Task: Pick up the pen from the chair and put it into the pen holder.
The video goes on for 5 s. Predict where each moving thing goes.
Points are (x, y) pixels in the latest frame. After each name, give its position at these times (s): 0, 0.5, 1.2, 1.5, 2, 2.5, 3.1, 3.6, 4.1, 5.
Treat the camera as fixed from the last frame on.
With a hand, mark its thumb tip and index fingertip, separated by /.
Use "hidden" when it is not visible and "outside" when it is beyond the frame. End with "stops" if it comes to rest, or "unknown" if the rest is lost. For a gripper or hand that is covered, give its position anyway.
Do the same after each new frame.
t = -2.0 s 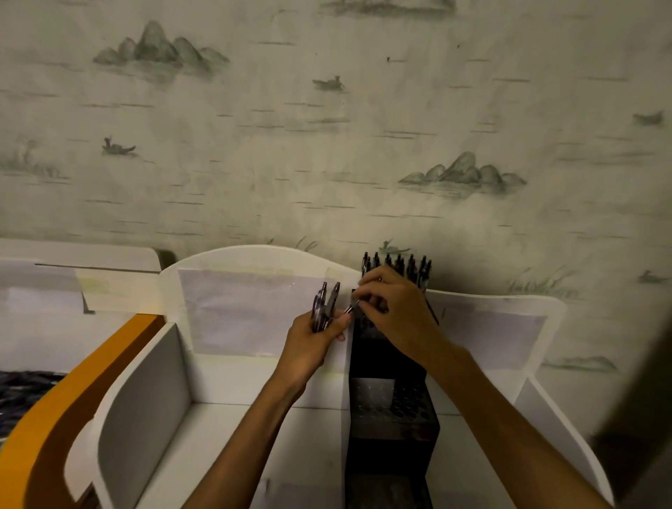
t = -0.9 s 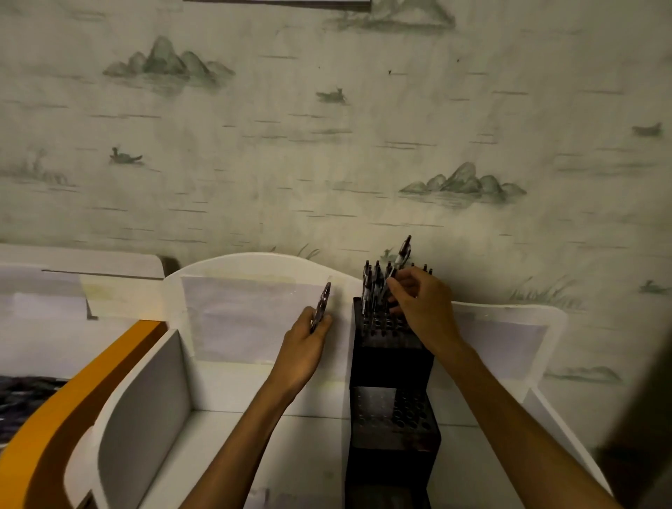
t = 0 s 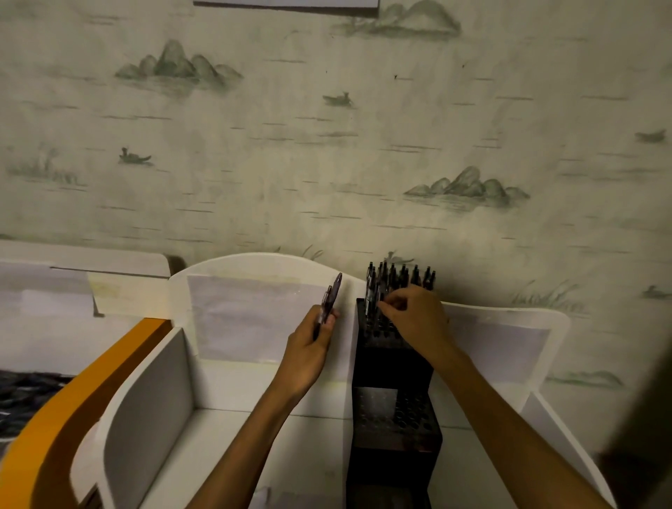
black pen: (333, 294) (339, 295) (354, 312) (362, 315) (390, 265) (411, 259) (403, 280) (394, 294) (393, 294) hidden
black pen: (323, 307) (325, 310) (330, 310) (330, 307) (330, 298) (336, 294) (336, 293) (339, 294) (357, 297) (419, 274)
left hand: (333, 314)/(337, 321) (334, 316)/(340, 324) (350, 320)/(348, 331) (354, 317)/(353, 318) (326, 313)/(335, 327) (328, 306)/(339, 320) (331, 306)/(337, 318) (335, 307)/(338, 321) (353, 309)/(357, 317) (366, 307)/(364, 304)
right hand: (379, 300)/(383, 298) (381, 304)/(385, 303) (364, 308)/(362, 296) (361, 316)/(357, 308) (393, 287)/(393, 283) (403, 271)/(408, 268) (395, 292)/(399, 289) (387, 309)/(392, 308) (395, 298)/(396, 300) (422, 269)/(423, 266)

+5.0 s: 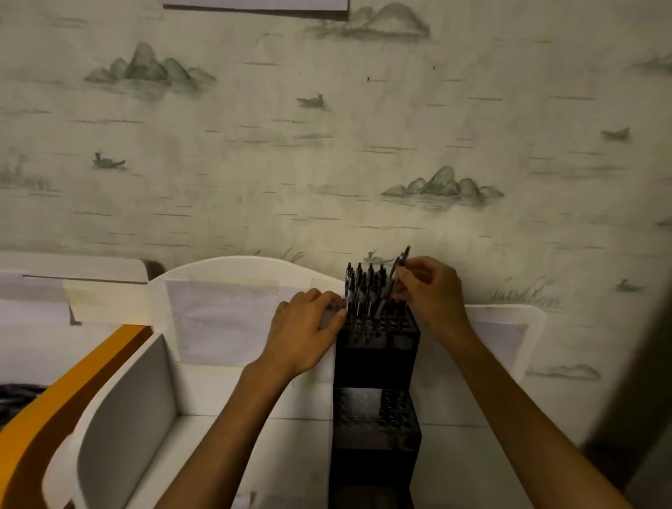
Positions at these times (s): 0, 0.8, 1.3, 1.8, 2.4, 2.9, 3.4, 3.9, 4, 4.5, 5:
black pen: (395, 274) (388, 290) (383, 293) hidden hidden hidden hidden hidden hidden hidden hidden
left hand: (343, 308)/(342, 305) (344, 312)/(342, 303) (341, 321)/(337, 310) (282, 347)/(277, 325) outside outside outside outside outside outside outside
right hand: (398, 268)/(399, 266) (387, 285)/(390, 281) (387, 305)/(387, 301) (312, 344)/(307, 328) (4, 447)/(7, 421) outside outside outside outside outside outside

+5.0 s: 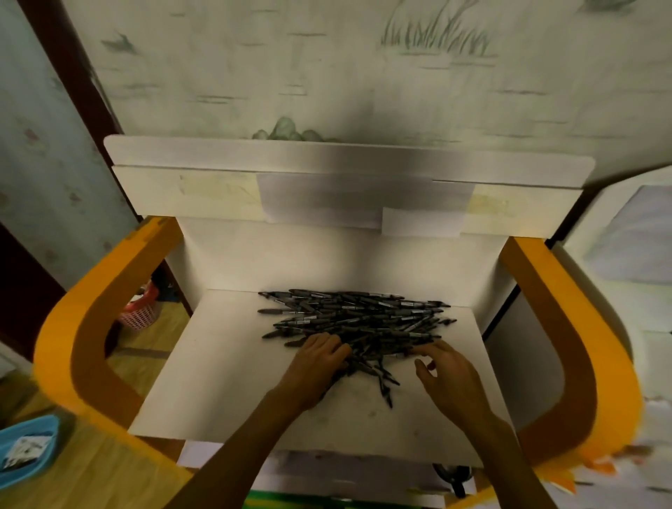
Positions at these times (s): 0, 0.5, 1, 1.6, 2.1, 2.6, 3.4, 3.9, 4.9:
bunch of black pens: hidden hidden (366, 398) (370, 417) (365, 426) (374, 406) (269, 314) (266, 293) (274, 328)
left hand: (342, 375)/(348, 357) (364, 361)/(370, 342) (349, 369)/(356, 349) (352, 399)/(361, 375) (368, 388)/(352, 394) (373, 388)/(349, 395) (296, 325)/(281, 338) (286, 298)/(286, 304) (288, 326)/(283, 341)
right hand: (416, 363)/(410, 351) (428, 360)/(422, 348) (438, 360)/(431, 349) (438, 359)/(432, 349) (426, 359)/(420, 351) (419, 355)/(413, 351) (390, 345)/(385, 345) stops

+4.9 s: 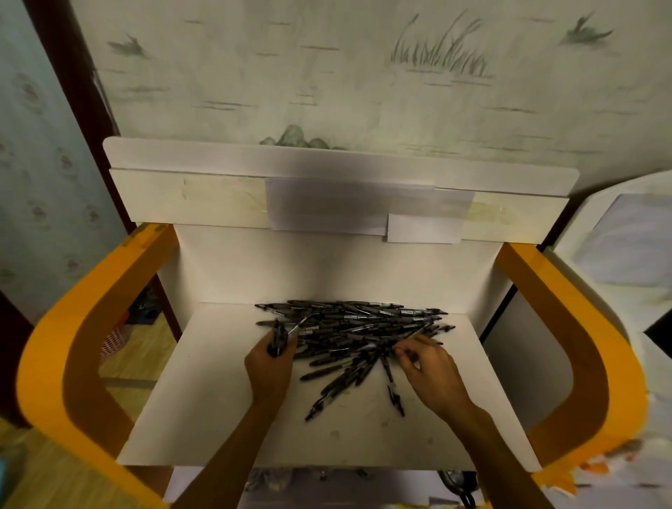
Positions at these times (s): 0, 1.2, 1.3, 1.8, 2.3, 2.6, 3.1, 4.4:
bunch of black pens: (279, 338) (335, 364) (326, 355) (266, 337) (267, 350) (263, 351) (339, 294) outside
left hand: (294, 335)/(291, 350) (341, 372)/(332, 363) (333, 367)/(326, 352) (286, 336)/(283, 338) (283, 353)/(280, 343) (278, 352)/(273, 344) (355, 306)/(349, 305) outside
right hand: (399, 349)/(392, 349) (404, 347)/(396, 345) (401, 346)/(392, 345) (373, 348)/(367, 348) (369, 345)/(362, 346) (371, 339)/(364, 339) (419, 316)/(410, 311) outside

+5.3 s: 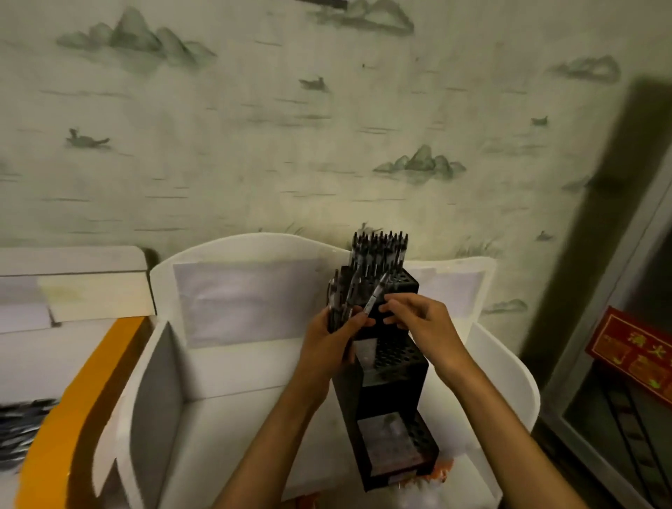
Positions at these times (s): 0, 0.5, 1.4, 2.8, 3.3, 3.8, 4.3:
bunch of black pens: (344, 300) (377, 281) (345, 266) (366, 283) (363, 288) (343, 283) (342, 282)
black pen: (373, 298) (404, 269) (404, 245) hidden hidden hidden hidden
black pen: hidden hidden hidden (378, 272) (414, 235) (413, 243) (408, 256)
left hand: (361, 313)/(363, 312) (392, 287)/(393, 287) (357, 273)/(356, 282) (383, 286)/(383, 292) (370, 292)/(378, 300) (351, 289)/(358, 287) (350, 285)/(355, 282)
right hand: (393, 301)/(384, 297) (408, 267)/(399, 269) (403, 238)/(403, 239) (385, 264)/(379, 263) (425, 222)/(424, 222) (415, 234)/(416, 229) (407, 251)/(408, 253)

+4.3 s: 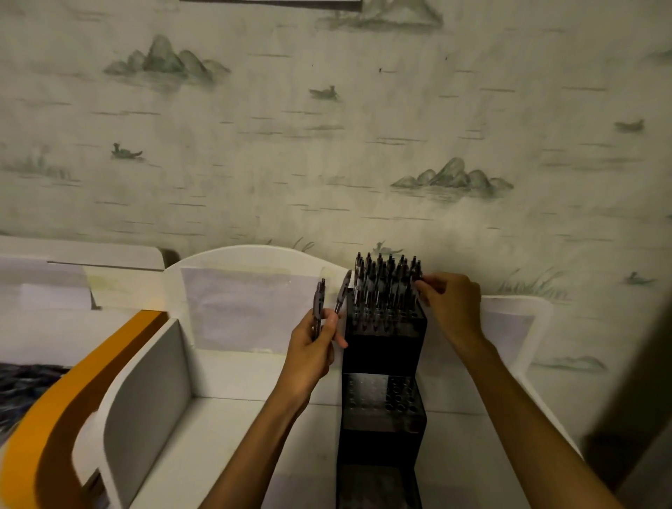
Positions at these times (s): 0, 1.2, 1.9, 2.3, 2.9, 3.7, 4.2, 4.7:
bunch of black pens: (323, 307) (321, 308) (308, 303) (307, 300) (310, 298) (328, 324) (325, 321) (315, 317)
black pen: (342, 294) (343, 312) (375, 262) (363, 271) (359, 287) hidden hidden hidden
black pen: hidden hidden hidden hidden hidden (340, 304) (372, 266) (380, 268)
left hand: (331, 313)/(340, 309) (340, 317)/(339, 310) (318, 312)/(321, 323) (311, 314)/(314, 324) (313, 310)/(319, 316) (340, 315)/(345, 316) (322, 322)/(326, 323) (311, 323)/(312, 321)
right hand: (415, 281)/(417, 283) (347, 308)/(345, 298) (366, 276)/(369, 277) (358, 283)/(361, 281) (356, 298)/(358, 301) (337, 294)/(339, 303) (384, 252)/(381, 253) (385, 255)/(385, 252)

